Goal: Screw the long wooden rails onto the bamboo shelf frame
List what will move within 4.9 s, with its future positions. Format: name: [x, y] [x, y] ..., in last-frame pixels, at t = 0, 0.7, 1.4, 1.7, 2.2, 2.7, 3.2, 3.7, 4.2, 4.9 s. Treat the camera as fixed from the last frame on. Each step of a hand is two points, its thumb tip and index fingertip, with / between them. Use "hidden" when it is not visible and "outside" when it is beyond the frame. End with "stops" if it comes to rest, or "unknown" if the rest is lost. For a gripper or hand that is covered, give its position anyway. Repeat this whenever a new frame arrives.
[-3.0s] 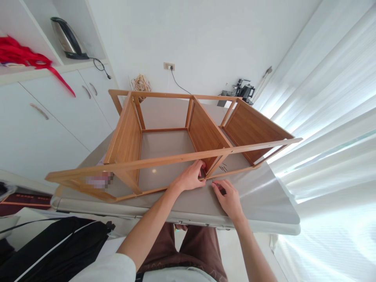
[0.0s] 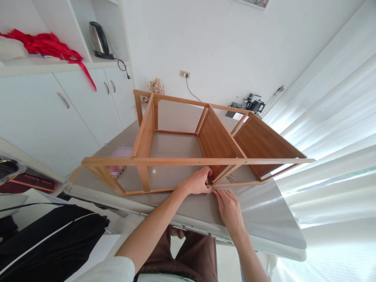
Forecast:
right hand: [217, 193]/[212, 193] [222, 191]/[219, 193] [222, 193]/[217, 193] [221, 193]/[217, 193] [221, 193]/[217, 192] [219, 194]/[214, 192] [220, 191]/[217, 194] [221, 190]/[218, 194] [221, 191]/[218, 195] [222, 189]/[220, 191]

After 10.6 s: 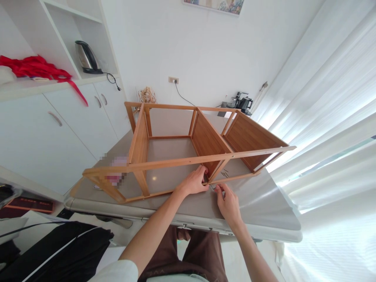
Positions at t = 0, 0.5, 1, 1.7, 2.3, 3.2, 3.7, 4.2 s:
small metal hex key: [213, 188] [213, 188] [214, 189] [214, 187] [215, 187] [223, 174] hidden hidden
right hand: [218, 188]/[216, 190] [217, 188]/[214, 190] [218, 188]/[215, 190] [217, 187]/[214, 188] [219, 186]/[215, 189] [224, 175]/[226, 171] unknown

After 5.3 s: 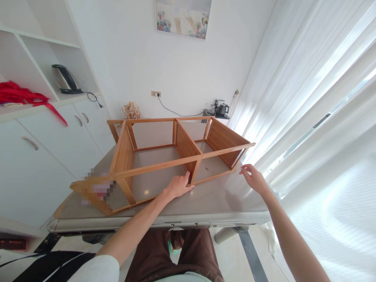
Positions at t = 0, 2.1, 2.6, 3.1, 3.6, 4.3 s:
bamboo shelf frame with long rails: [176, 157] [181, 151] [181, 150] [180, 149] [184, 148] [183, 147]
left hand: [194, 186]/[190, 176] [193, 182]/[189, 173] [191, 182]/[186, 181] [188, 180]/[183, 180] [243, 180]/[239, 175] [253, 151]/[254, 144]
right hand: [244, 170]/[242, 168] [237, 175]/[234, 174] [237, 175]/[235, 174] [241, 175]/[239, 174] [244, 174]/[241, 176] [249, 169]/[245, 169]

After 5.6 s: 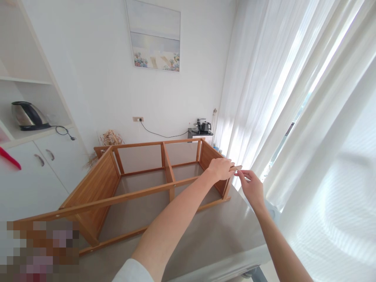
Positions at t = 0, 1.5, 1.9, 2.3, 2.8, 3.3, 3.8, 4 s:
right hand: [239, 171]/[239, 173] [237, 169]/[238, 173] [237, 169]/[239, 173] [237, 167]/[237, 173] [238, 170]/[241, 181] [229, 203]/[230, 209] [218, 204]/[220, 210] [237, 184]/[239, 185]

